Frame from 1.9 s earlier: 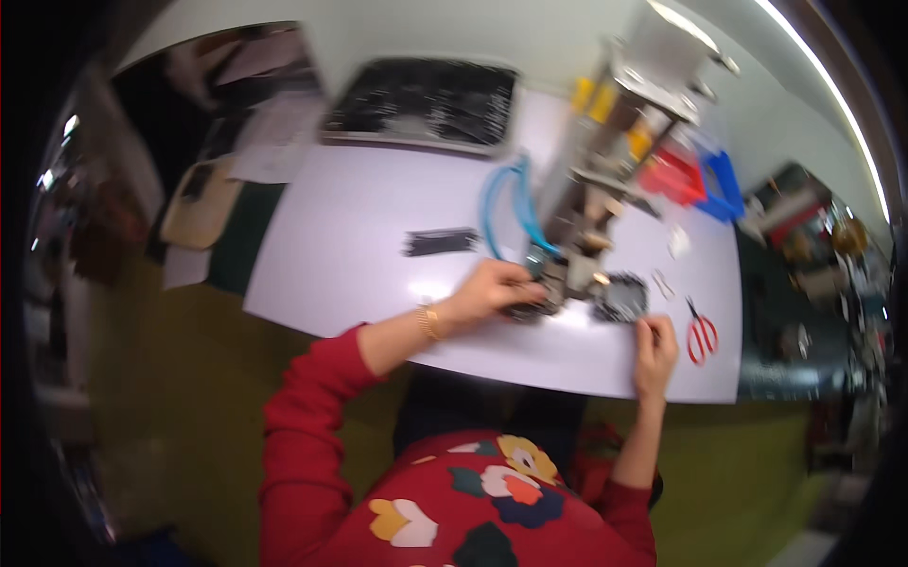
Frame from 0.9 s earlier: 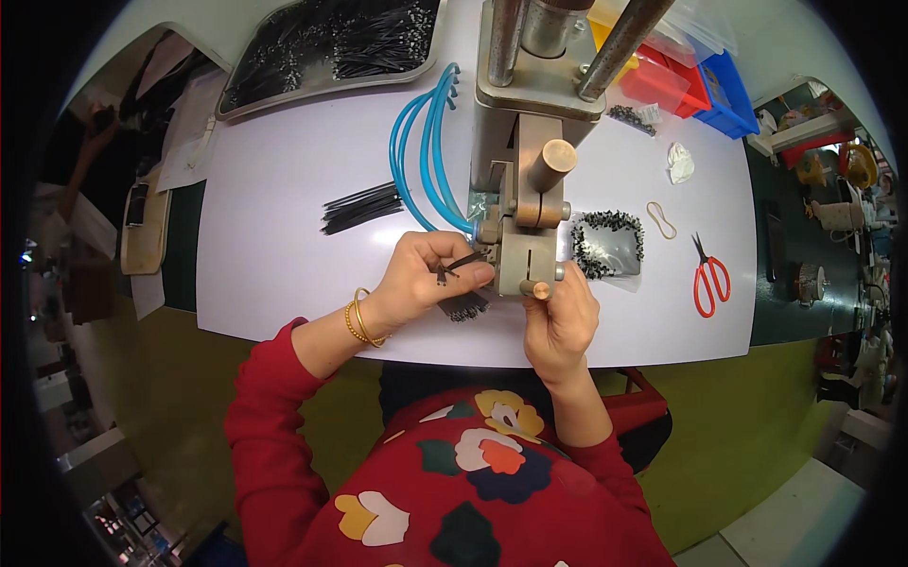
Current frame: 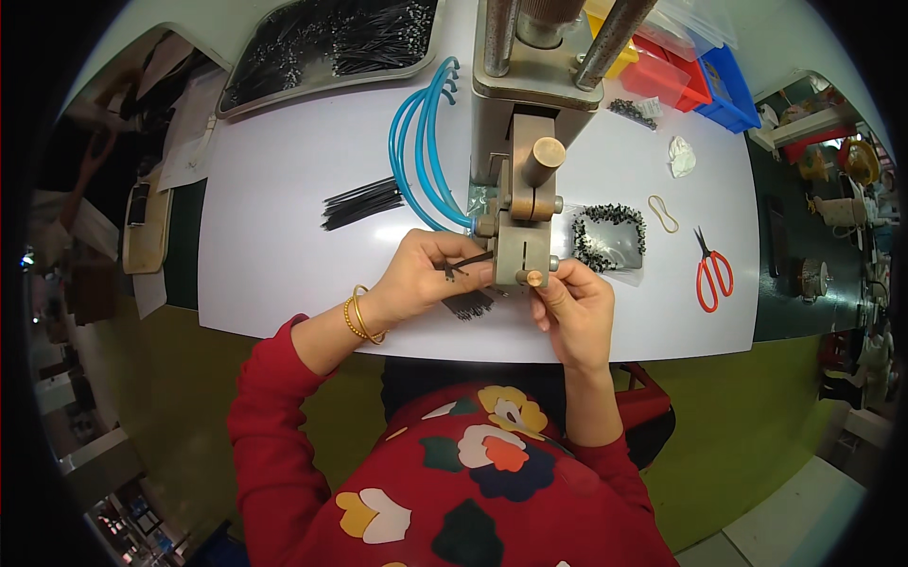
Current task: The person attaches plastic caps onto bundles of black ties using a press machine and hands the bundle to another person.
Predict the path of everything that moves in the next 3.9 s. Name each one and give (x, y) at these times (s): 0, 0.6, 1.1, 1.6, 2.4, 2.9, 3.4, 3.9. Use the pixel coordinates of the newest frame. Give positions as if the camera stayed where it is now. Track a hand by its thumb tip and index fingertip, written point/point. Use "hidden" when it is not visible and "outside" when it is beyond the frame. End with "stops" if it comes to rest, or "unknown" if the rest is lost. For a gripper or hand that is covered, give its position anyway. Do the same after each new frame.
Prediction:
bundle of black ties: (464, 286) (450, 281) (457, 278) (455, 275) (462, 281) (461, 276) (443, 370) (460, 433)
left hand: (489, 274)/(487, 276) (470, 267)/(465, 278) (481, 265)/(472, 273) (480, 261)/(465, 275) (485, 266)/(469, 277) (487, 263)/(471, 274) (465, 340)/(449, 343) (473, 407)/(462, 411)
right hand: (542, 275)/(537, 278) (656, 265)/(651, 267) (628, 269)/(631, 266) (522, 276)/(521, 267) (520, 278)/(520, 271) (549, 277)/(536, 276) (524, 330)/(510, 329) (494, 395)/(495, 393)

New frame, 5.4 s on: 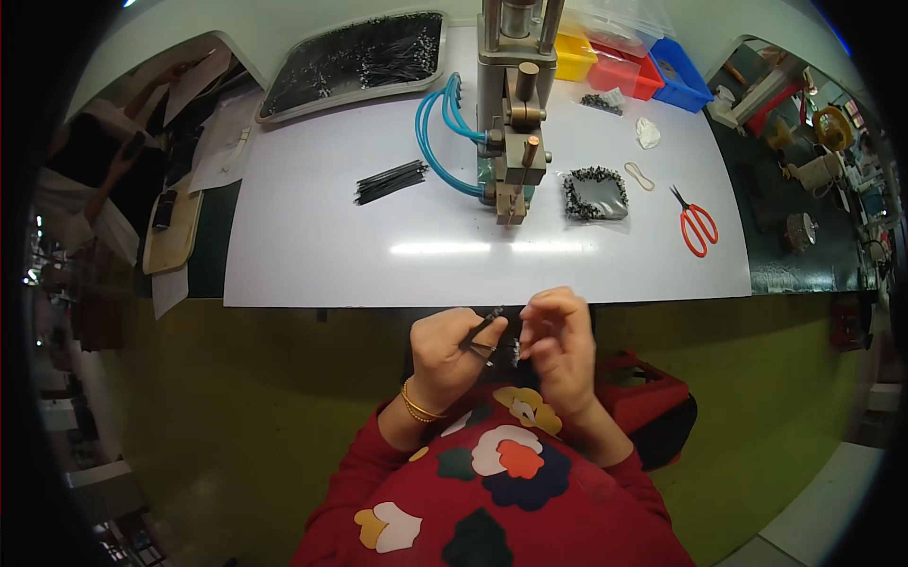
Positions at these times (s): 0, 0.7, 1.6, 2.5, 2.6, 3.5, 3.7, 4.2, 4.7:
bundle of black ties: (485, 340) (467, 240) (474, 232) (471, 231) (469, 230) (475, 228) (475, 231) (468, 226) (507, 245)
left hand: (501, 326)/(483, 334) (474, 231)/(469, 243) (488, 223)/(481, 231) (493, 221)/(476, 233) (491, 220)/(474, 232) (494, 218)/(481, 229) (494, 222)/(490, 229) (485, 213)/(490, 216) (508, 245)/(509, 236)
right hand: (536, 326)/(535, 314) (608, 221)/(615, 208) (612, 222)/(617, 215) (527, 224)/(527, 221) (527, 225)/(525, 219) (523, 226)/(521, 218) (534, 229)/(532, 223) (535, 218)/(529, 227) (547, 242)/(544, 245)

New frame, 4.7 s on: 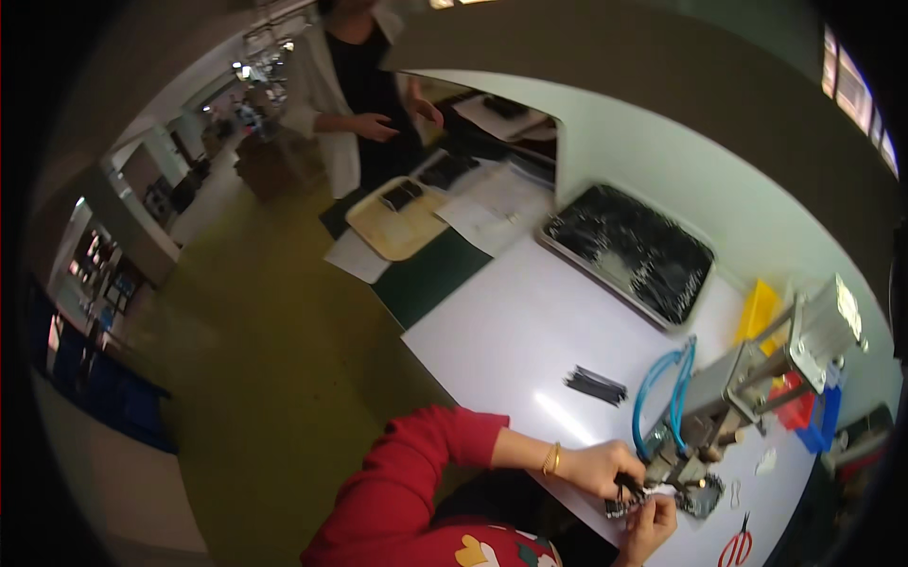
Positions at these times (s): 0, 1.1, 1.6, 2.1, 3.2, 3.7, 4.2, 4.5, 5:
bundle of black ties: (626, 493) (641, 459) (646, 474) (627, 462) stops
left hand: (626, 494)/(631, 488) (653, 453)/(645, 457) (653, 473)/(642, 473) (638, 465)/(632, 467) (637, 468)/(637, 469) (633, 467)/(637, 470) (630, 466)/(640, 466) (633, 469)/(637, 468) (638, 465)/(635, 467)
right hand: (645, 501)/(642, 501) (709, 513)/(712, 509) (722, 527)/(725, 523) (657, 485)/(662, 484) (653, 485)/(655, 484) (692, 504)/(692, 502) (696, 514)/(700, 511) (685, 510)/(688, 508) (654, 485)/(657, 481)

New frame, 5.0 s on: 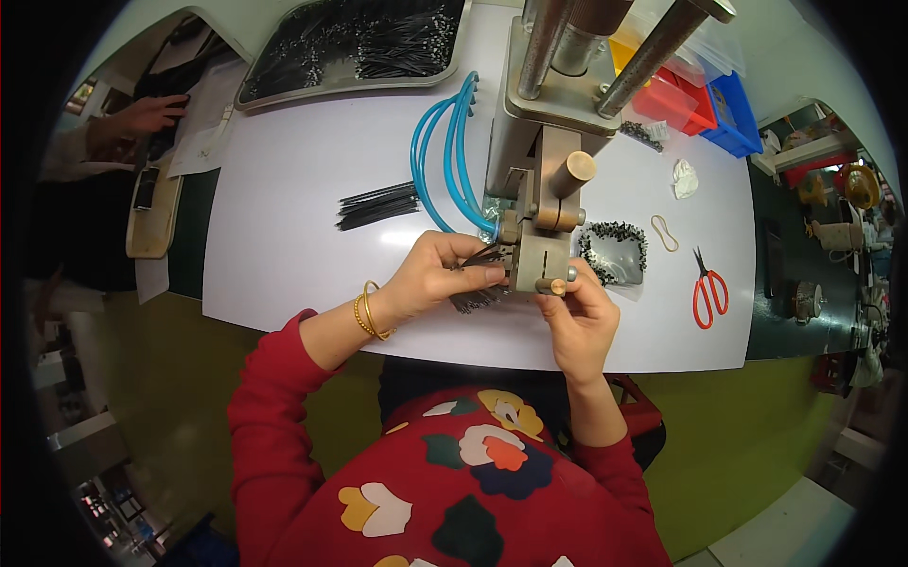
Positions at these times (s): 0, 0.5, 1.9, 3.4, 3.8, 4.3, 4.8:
bundle of black ties: (480, 281) (481, 280) (487, 284) (535, 275) (244, 108) (214, 133) (201, 156)
left hand: (496, 275)/(498, 275) (499, 275)/(496, 273) (501, 281)/(494, 276) (545, 276)/(537, 286) (244, 105)/(259, 113) (217, 125)/(220, 136) (204, 149)/(208, 155)
right hand: (537, 290)/(538, 283) (534, 294)/(537, 284) (539, 286)/(543, 283) (632, 277)/(619, 280) (524, 351)/(529, 343) (452, 343)/(458, 349) (452, 344)/(457, 349)

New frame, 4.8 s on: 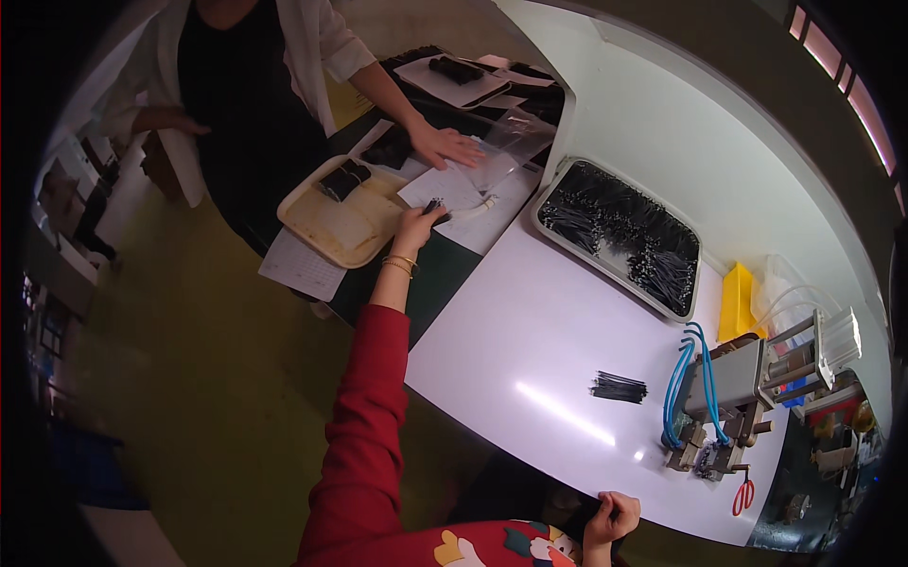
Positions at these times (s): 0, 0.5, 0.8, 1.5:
bundle of black ties: (436, 213) (427, 212) (408, 215) (660, 452)
left hand: (443, 210)/(442, 218) (431, 210)/(440, 213) (411, 206)/(420, 205) (664, 457)/(657, 457)
right hand: (611, 494)/(611, 498) (610, 493)/(610, 498) (608, 495)/(608, 498) (673, 510)/(677, 509)

